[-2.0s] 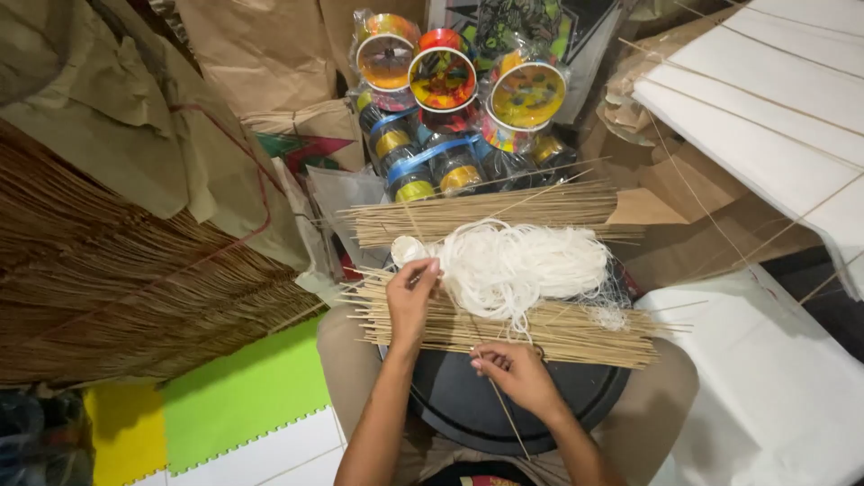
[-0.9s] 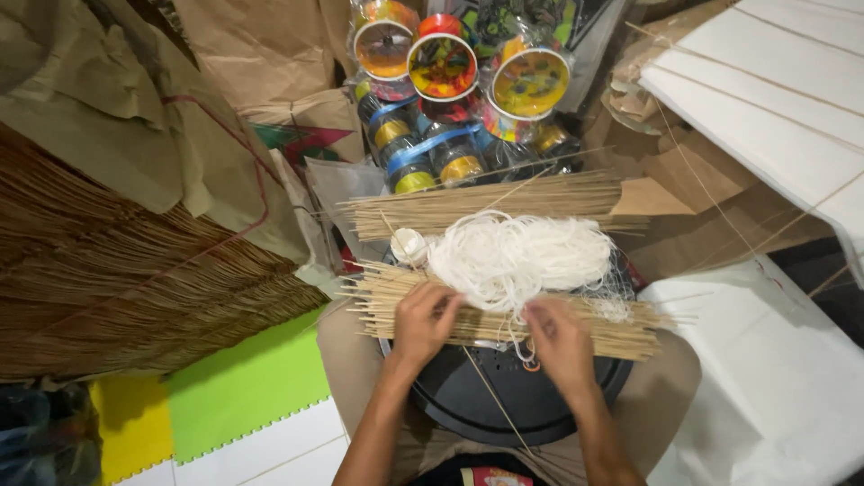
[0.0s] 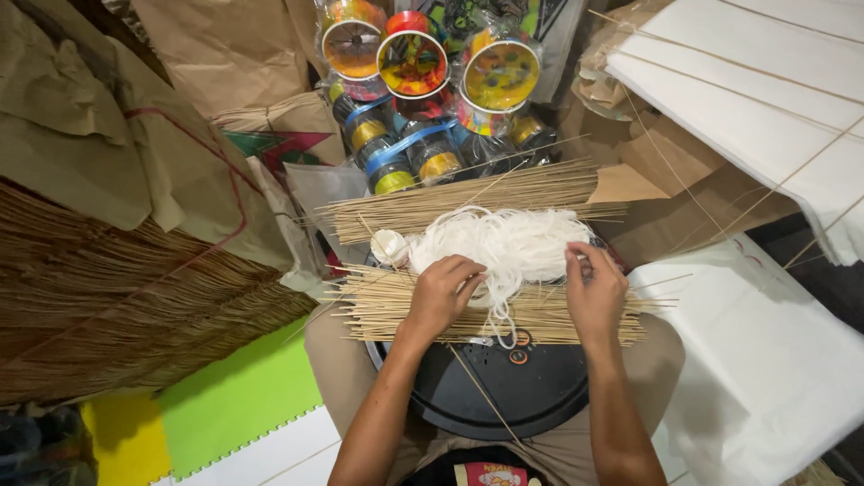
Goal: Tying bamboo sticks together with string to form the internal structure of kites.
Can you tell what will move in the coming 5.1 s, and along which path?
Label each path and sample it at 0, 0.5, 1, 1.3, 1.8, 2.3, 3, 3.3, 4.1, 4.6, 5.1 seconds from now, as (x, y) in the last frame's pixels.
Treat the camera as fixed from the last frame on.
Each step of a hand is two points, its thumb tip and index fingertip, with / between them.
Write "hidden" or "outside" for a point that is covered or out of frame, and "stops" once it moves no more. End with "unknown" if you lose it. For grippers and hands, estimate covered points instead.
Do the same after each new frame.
strand of thin white string: (527, 259) (503, 258) (508, 251) (523, 240) (568, 221) (531, 234) (576, 226) (588, 223) (549, 236) (590, 242) (551, 248)
left hand: (482, 277)/(485, 273) (500, 259)/(502, 251) (501, 276)/(503, 255) (502, 281)/(502, 266) (500, 284)/(499, 270) (562, 304)/(534, 207) (531, 257)/(527, 280) (526, 231)/(523, 259) (556, 206)/(554, 245) (569, 222)/(552, 251) (549, 242)/(536, 266)
right hand: (569, 257)/(567, 248) (492, 274)/(488, 270) (513, 253)/(510, 249) (537, 230)/(533, 228) (613, 186)/(610, 181) (541, 232)/(529, 216) (624, 203)/(623, 180) (658, 206)/(678, 199) (481, 262)/(479, 253) (611, 275)/(602, 256) (559, 269)/(540, 239)

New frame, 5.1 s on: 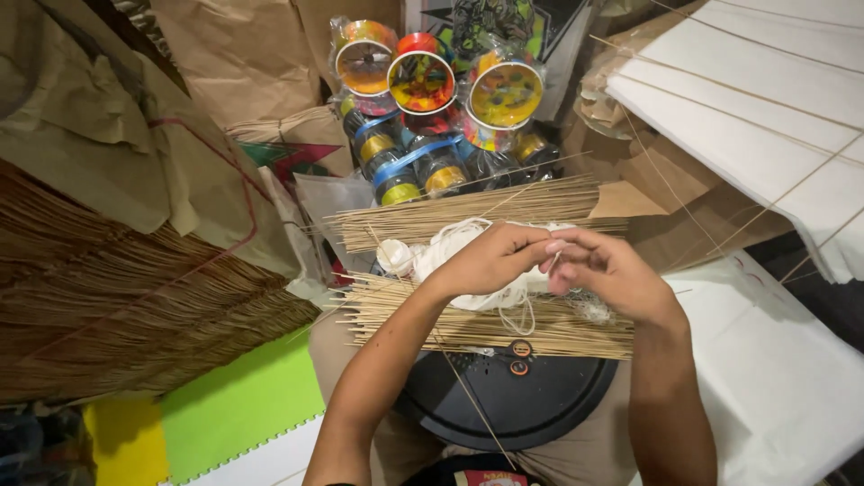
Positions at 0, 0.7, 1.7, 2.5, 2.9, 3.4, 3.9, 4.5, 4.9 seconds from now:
strand of thin white string: (555, 254) (587, 244) (579, 238) (635, 238) (655, 225) (533, 181) (518, 172) (508, 177) (529, 205)
left hand: (553, 248)/(539, 270) (519, 270)/(519, 287) (562, 246)/(559, 265) (532, 268)/(540, 274) (497, 247)/(508, 255) (361, 189)/(378, 190) (327, 163)/(345, 163) (291, 169)/(297, 166) (388, 212)/(353, 163)
right hand: (562, 274)/(544, 245) (721, 213)/(703, 217) (611, 229)/(596, 242) (832, 231)/(813, 225) outside/(859, 167) (704, 177)/(687, 180) (694, 179)/(676, 180) (685, 189)/(672, 190) (648, 208)/(633, 208)

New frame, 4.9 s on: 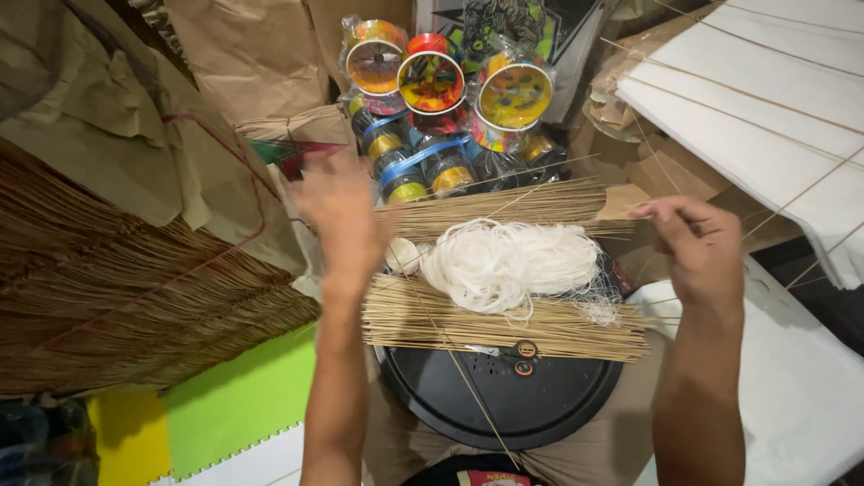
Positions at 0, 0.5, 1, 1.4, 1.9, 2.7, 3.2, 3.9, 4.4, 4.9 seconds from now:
strand of thin white string: (540, 205) (603, 216) (561, 236) (509, 230) (479, 202) (454, 197) (543, 245) (526, 201) (572, 243) (599, 241)
left hand: (399, 208)/(366, 159) (523, 245)/(531, 257) (510, 236)/(520, 245) (456, 213)/(466, 222) (376, 168)/(336, 129) (283, 157)/(317, 177) (532, 256)/(528, 193) (421, 192)/(414, 180) (549, 260)/(560, 267) (547, 261)/(553, 268)
right hand: (659, 210)/(644, 210) (682, 186)/(668, 184) (600, 230)/(590, 176) (563, 240)/(548, 250) (592, 230)/(579, 234) (609, 221)/(597, 228) (559, 245)/(546, 250) (644, 196)/(624, 201) (613, 198)/(590, 204) (643, 232)/(637, 237)

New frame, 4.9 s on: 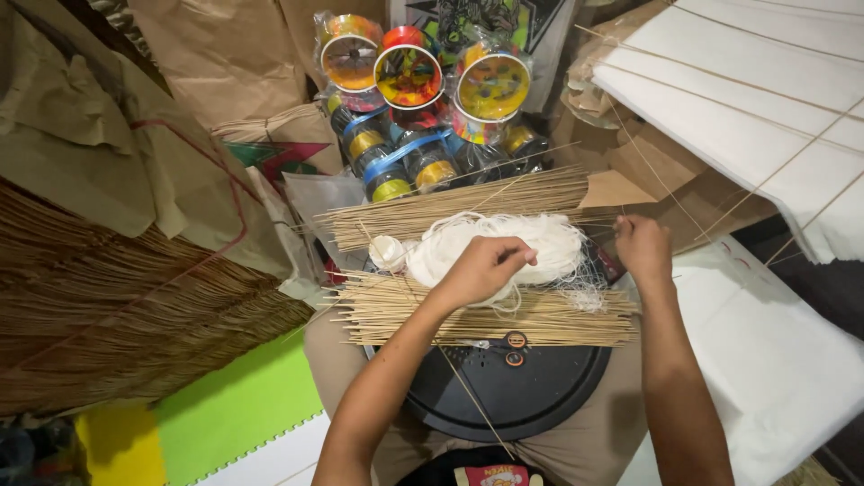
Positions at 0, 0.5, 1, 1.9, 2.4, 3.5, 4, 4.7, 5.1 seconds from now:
strand of thin white string: (579, 234) (581, 253) (570, 241) (570, 240) (586, 227) (543, 226) (565, 199) (549, 240) (542, 230)
left hand: (527, 257)/(534, 264) (545, 258)/(546, 265) (554, 247)/(554, 251) (553, 248)/(555, 251) (543, 243)/(543, 247) (511, 227)/(515, 232) (466, 186)/(479, 187) (538, 248)/(540, 251) (490, 237)/(489, 237)
right hand: (622, 222)/(617, 227) (620, 247)/(618, 250) (590, 246)/(578, 240) (588, 240)/(574, 215) (621, 212)/(619, 214) (571, 261)/(566, 229) (657, 215)/(652, 209) (555, 273)/(551, 227) (585, 238)/(585, 233)

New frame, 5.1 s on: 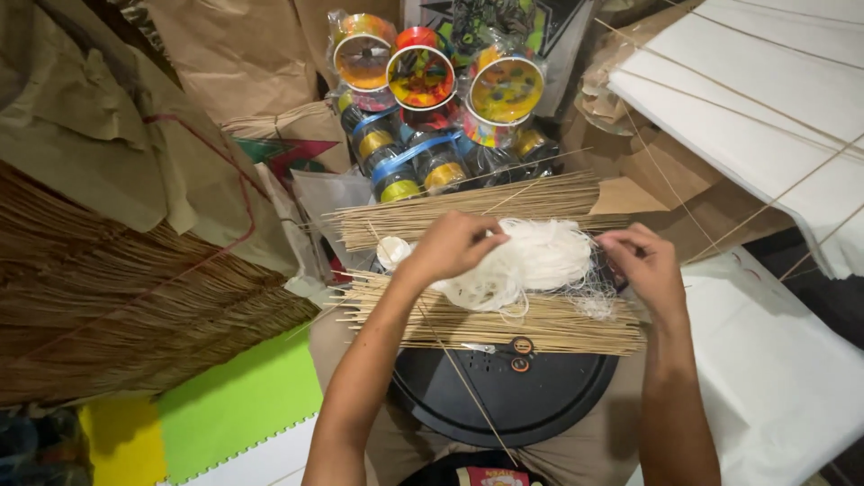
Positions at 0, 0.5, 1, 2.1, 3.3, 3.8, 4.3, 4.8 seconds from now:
strand of thin white string: (553, 236) (557, 221) (529, 208) (524, 184) (553, 207) (561, 241) (594, 241) (582, 240)
left hand: (501, 241)/(500, 241) (475, 221)/(476, 221) (422, 195)/(422, 195) (388, 149)/(390, 153) (460, 185)/(474, 191) (498, 226)/(500, 230) (547, 236)/(554, 234) (534, 230)/(538, 231)
right hand: (597, 246)/(596, 240) (634, 227)/(632, 223) (630, 229)/(628, 222) (661, 226)/(665, 220) (642, 221)/(619, 223) (617, 255)/(621, 250) (626, 286)/(648, 238) (629, 251)/(647, 245)

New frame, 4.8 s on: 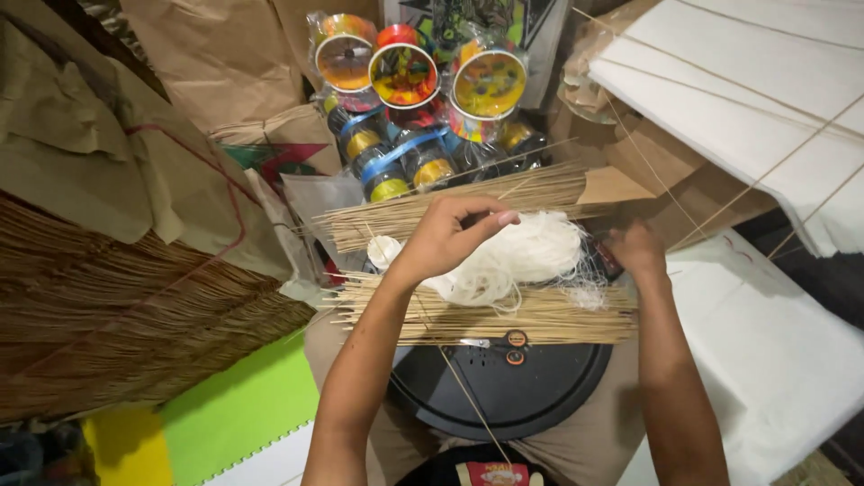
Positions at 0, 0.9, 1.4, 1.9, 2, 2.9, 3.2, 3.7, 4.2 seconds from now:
strand of thin white string: (564, 228) (556, 229) (586, 219) (575, 242) (559, 238) (577, 201) (566, 197) (518, 232) (521, 211)
left hand: (510, 220)/(515, 221) (540, 233)/(546, 235) (522, 241)/(530, 244) (537, 248)/(541, 246) (549, 246)/(551, 247) (477, 211)/(481, 213) (464, 203)/(469, 204) (503, 237)/(503, 237) (441, 212)/(442, 214)
right hand: (614, 236)/(632, 229) (549, 286)/(560, 213) (640, 205)/(634, 199) (610, 245)/(605, 205) (568, 263)/(555, 220) (667, 197)/(668, 195) (666, 199)/(657, 199) (526, 264)/(520, 214) (598, 218)/(600, 213)

